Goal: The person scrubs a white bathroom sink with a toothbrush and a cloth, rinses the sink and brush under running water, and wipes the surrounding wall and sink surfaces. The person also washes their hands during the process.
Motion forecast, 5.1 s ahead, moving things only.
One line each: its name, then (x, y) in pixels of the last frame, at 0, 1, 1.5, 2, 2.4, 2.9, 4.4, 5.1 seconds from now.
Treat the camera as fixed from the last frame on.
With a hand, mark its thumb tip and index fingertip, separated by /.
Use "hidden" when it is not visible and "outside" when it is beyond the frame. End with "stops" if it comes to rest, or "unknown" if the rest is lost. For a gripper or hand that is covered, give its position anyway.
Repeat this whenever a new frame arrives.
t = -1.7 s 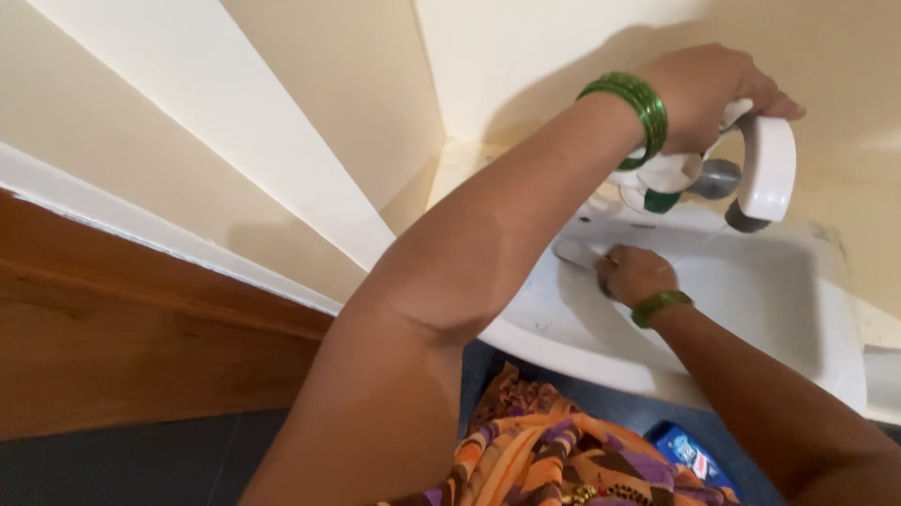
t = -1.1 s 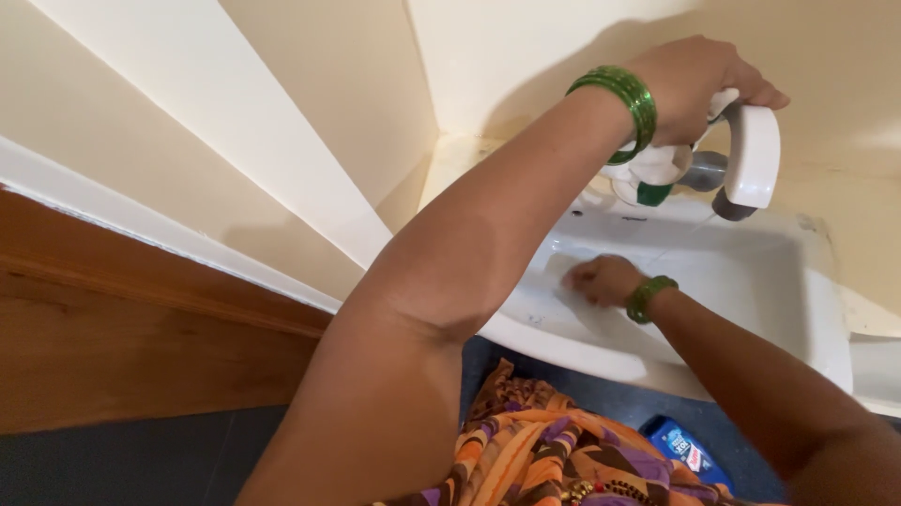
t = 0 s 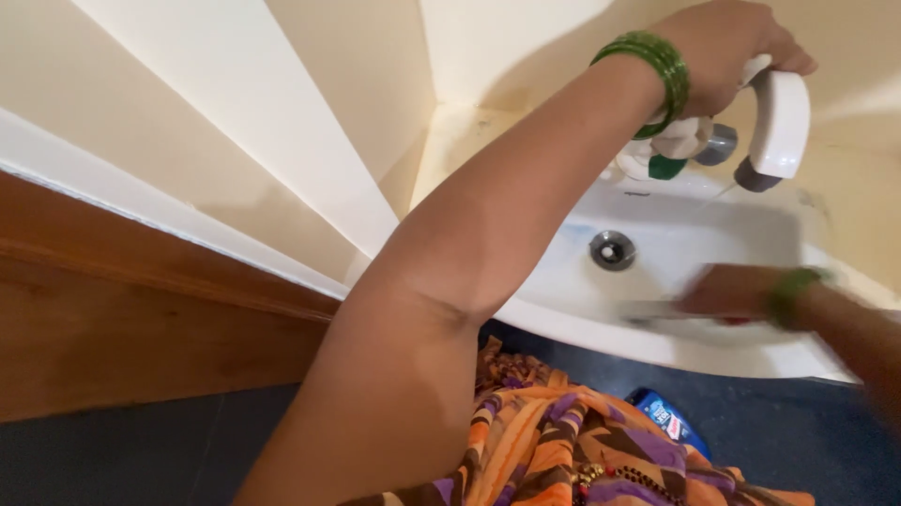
grey cleaning toothbrush: (659, 311) (594, 212) (610, 189) (639, 195) (751, 210) (708, 199) hidden (812, 257)
left hand: (724, 75)/(807, 62) (722, 76)/(810, 68) (715, 68)/(805, 62) (710, 73)/(798, 64) (704, 74)/(812, 54) (715, 73)/(814, 54) (711, 78)/(803, 64) (710, 87)/(807, 68)
right hand: (666, 303)/(708, 324) (622, 223)/(621, 229) (648, 191)/(635, 196) (675, 191)/(674, 191) (760, 190)/(769, 200) (722, 184)/(727, 190) (577, 190)/(568, 185) (820, 273)/(829, 278)

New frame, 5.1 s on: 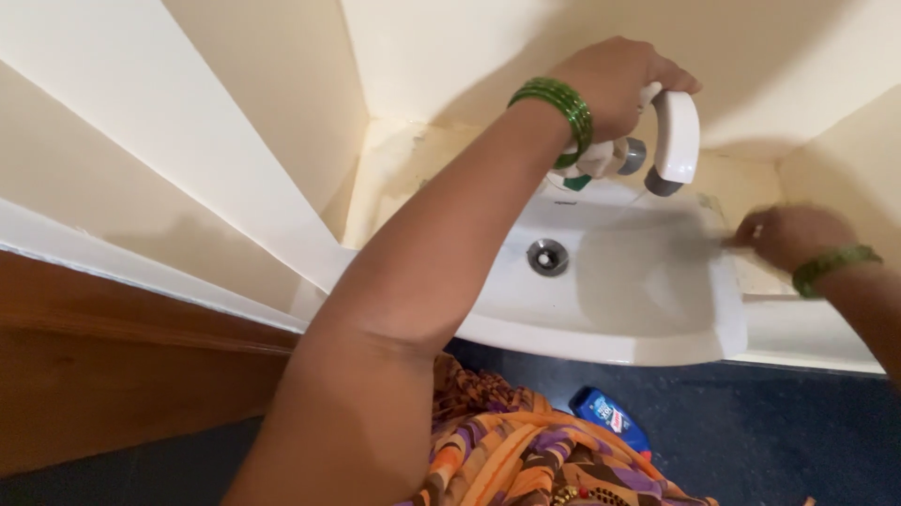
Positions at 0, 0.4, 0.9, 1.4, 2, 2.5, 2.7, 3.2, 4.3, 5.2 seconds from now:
grey cleaning toothbrush: (718, 246) (694, 306) (609, 259) (539, 284) (496, 302) (587, 263) (592, 281) (543, 264) (541, 269) (551, 267)
white cloth with green scrub pad: (591, 162) (587, 161) (595, 166) (473, 101) (447, 166) (415, 163) stops
left hand: (616, 102)/(692, 84) (612, 102)/(690, 83) (620, 112)/(693, 79) (471, 67)/(477, 49) (446, 138)/(450, 128) (415, 166)/(421, 158) (412, 165)/(418, 156) stops
right hand: (725, 259)/(733, 263) (711, 293)/(730, 290) (605, 275)/(618, 273) (559, 284)/(572, 289) (527, 290)/(546, 307) (611, 272)/(610, 272) (617, 272)/(623, 275) (576, 265)/(584, 267) (575, 266)/(575, 269) (580, 271)/(572, 271)

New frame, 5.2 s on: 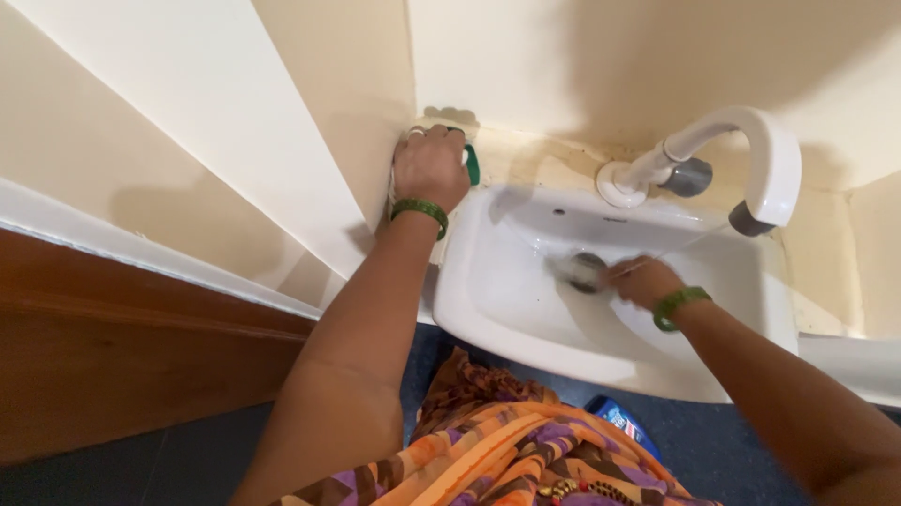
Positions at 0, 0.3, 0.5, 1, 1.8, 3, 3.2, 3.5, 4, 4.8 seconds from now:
grey cleaning toothbrush: (588, 274) (585, 268) (576, 294) (651, 306) (564, 294) (607, 298) (665, 269) (596, 283) stops
right hand: (611, 281)/(602, 280) (599, 281)/(600, 283) (601, 282)/(603, 286) (656, 307)/(659, 309) (593, 296)/(596, 301) (618, 302)/(624, 308) (671, 285)/(667, 273) (660, 265)/(666, 244) (679, 185)/(688, 160) (629, 225)/(657, 208)

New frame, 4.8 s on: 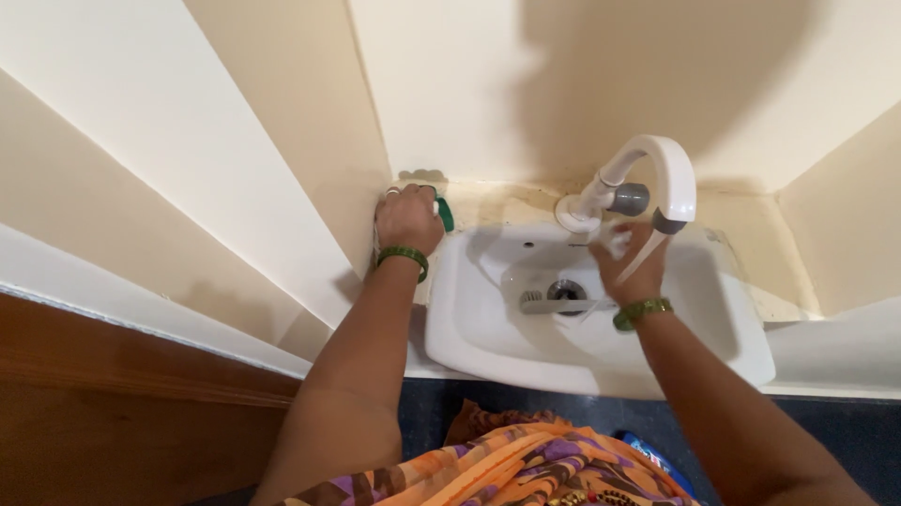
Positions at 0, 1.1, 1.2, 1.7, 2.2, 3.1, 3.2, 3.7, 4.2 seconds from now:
white cloth with green scrub pad: (427, 212) (421, 202) (421, 204) (413, 200) (419, 205) (400, 219) stops
left hand: (432, 212)/(429, 203) (430, 203)/(429, 195) (429, 203)/(430, 197) (429, 205)/(429, 198) (433, 201)/(434, 194) (588, 225)/(605, 232) (598, 192)/(608, 193) (571, 133)/(595, 130) (576, 119)/(596, 131)
right hand: (593, 248)/(615, 229) (719, 134)/(733, 162) (700, 121)/(693, 134) (608, 165)/(621, 168) (687, 152)/(662, 158) (642, 245)/(636, 238) (681, 206)/(675, 205) (616, 108)/(593, 114) (607, 121)/(593, 127)

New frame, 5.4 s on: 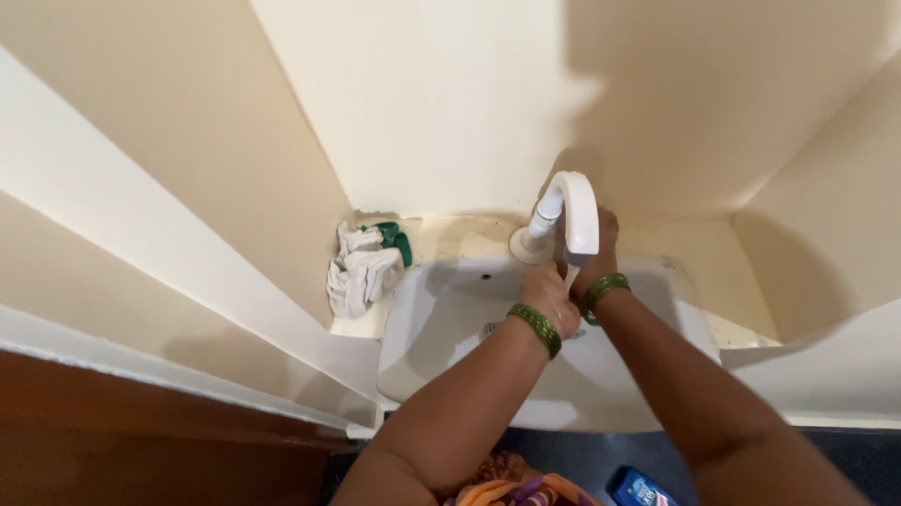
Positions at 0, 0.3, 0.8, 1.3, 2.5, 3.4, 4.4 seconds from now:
left hand: (556, 269)/(572, 267) (555, 279)/(563, 289) (532, 290)/(547, 292) (546, 253)/(562, 251) (592, 176)/(589, 156) (529, 311)/(541, 314) (503, 313)/(515, 311)
right hand: (580, 206)/(568, 203) (550, 177)/(542, 178) (557, 252)/(571, 244) (587, 261)/(573, 252) (587, 158)/(570, 160) (550, 323)/(539, 316) (513, 322)/(506, 320)

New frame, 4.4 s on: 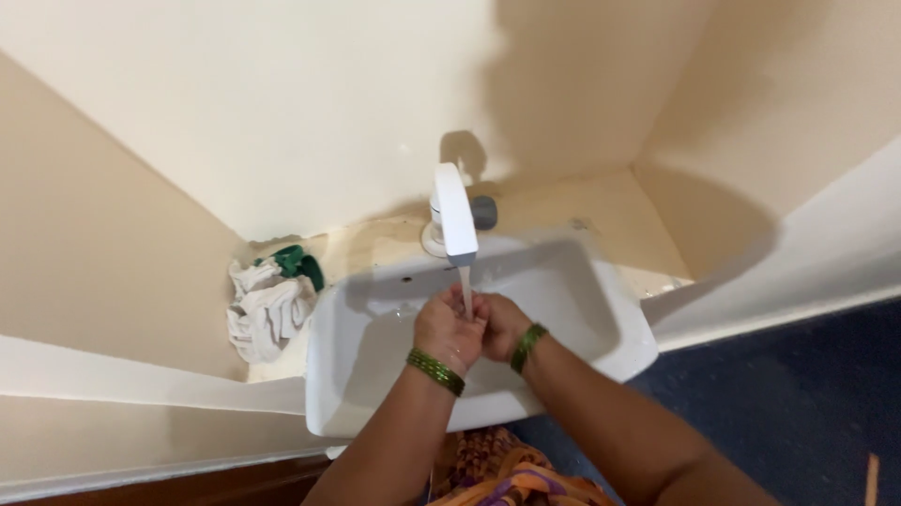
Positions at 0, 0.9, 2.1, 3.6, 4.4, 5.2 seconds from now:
left hand: (454, 292)/(464, 287) (473, 282)/(481, 284) (475, 282)/(490, 280) (489, 289)/(495, 288) (490, 284)/(502, 287) (480, 286)/(485, 294)
right hand: (470, 296)/(462, 297) (570, 219)/(617, 179) (502, 289)/(487, 287) (504, 230)/(522, 187) (520, 293)/(513, 289) (596, 289)/(657, 256)

